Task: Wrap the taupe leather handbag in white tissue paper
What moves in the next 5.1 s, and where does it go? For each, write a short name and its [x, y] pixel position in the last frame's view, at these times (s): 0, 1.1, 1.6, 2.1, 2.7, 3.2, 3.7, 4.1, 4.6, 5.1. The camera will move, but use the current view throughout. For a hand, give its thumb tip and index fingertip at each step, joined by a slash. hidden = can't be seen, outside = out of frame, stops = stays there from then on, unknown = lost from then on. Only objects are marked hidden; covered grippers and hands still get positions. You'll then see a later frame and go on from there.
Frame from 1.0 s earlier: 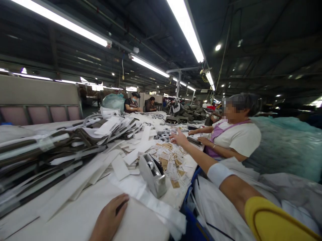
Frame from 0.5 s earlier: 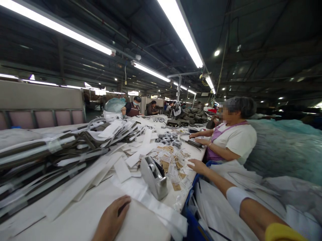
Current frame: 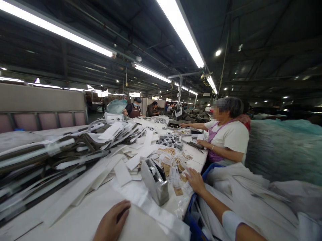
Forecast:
taupe leather handbag: [174, 125] [174, 125] [174, 125] [123, 143] [104, 147] hidden hidden hidden outside outside
left hand: [127, 211]/[130, 205] [127, 209]/[130, 204] [127, 207]/[131, 203] [125, 211]/[131, 204] [84, 195]/[99, 185] unknown
right hand: [189, 177]/[185, 172] [188, 144]/[189, 142] [152, 134]/[157, 133] [141, 117]/[139, 121] [123, 77]/[120, 86] [80, 140]/[73, 147] outside/[105, 226] outside outside outside

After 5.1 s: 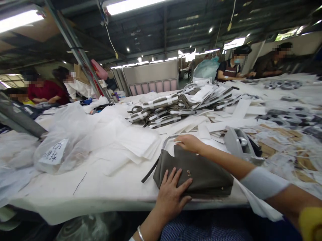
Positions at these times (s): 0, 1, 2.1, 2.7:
taupe leather handbag: [194, 173] [180, 170] [191, 187] [193, 189]
white tissue paper sheet: hidden [134, 146] [180, 163] [183, 169]
left hand: [191, 200]/[192, 180] [191, 198]/[190, 179] [188, 195]/[188, 181] [186, 195]/[188, 185]
right hand: [178, 144]/[175, 143] [142, 146]/[143, 141] [196, 177]/[202, 173] [195, 180]/[185, 167]

